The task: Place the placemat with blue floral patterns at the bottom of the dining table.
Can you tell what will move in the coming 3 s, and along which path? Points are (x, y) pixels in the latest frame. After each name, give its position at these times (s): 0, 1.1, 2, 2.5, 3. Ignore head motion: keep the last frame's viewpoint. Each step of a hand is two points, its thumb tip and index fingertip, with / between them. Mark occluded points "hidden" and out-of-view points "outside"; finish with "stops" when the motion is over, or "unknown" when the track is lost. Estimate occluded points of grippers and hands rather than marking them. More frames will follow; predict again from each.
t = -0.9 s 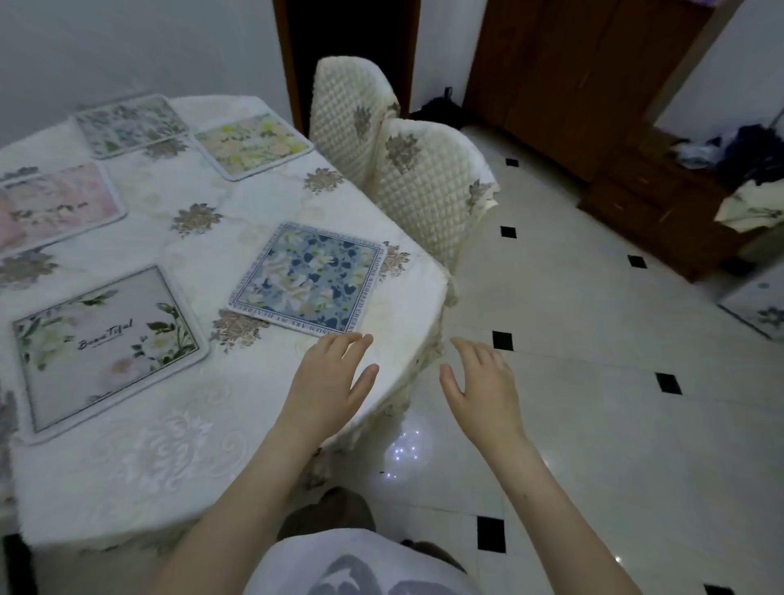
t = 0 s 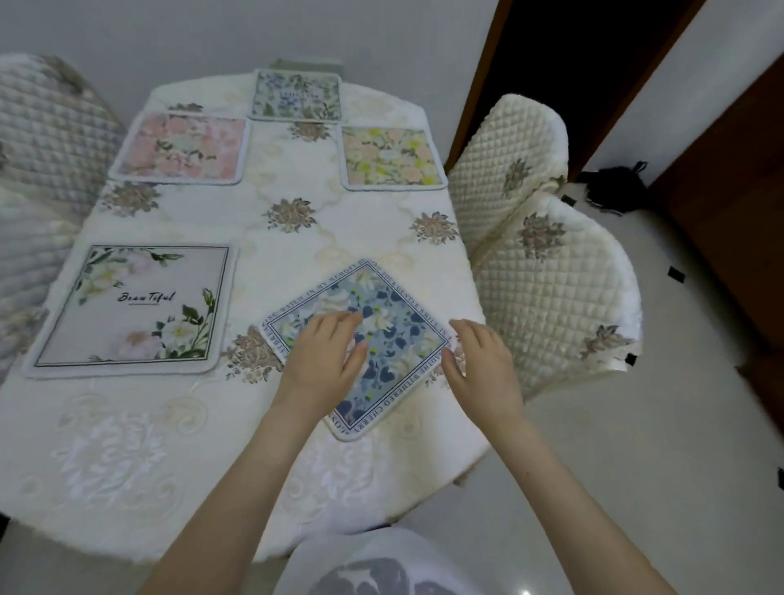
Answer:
blue floral placemat with lettered border: (358, 346) (365, 332) (412, 303) stops
left hand: (365, 339)/(358, 316) (330, 358)/(285, 354) (373, 313)/(347, 289) (386, 311)/(364, 283) (388, 318)/(357, 296)
right hand: (448, 349)/(455, 323) (412, 314)/(409, 296) (464, 313)/(464, 298) (454, 311)/(455, 288) (438, 321)/(438, 296)

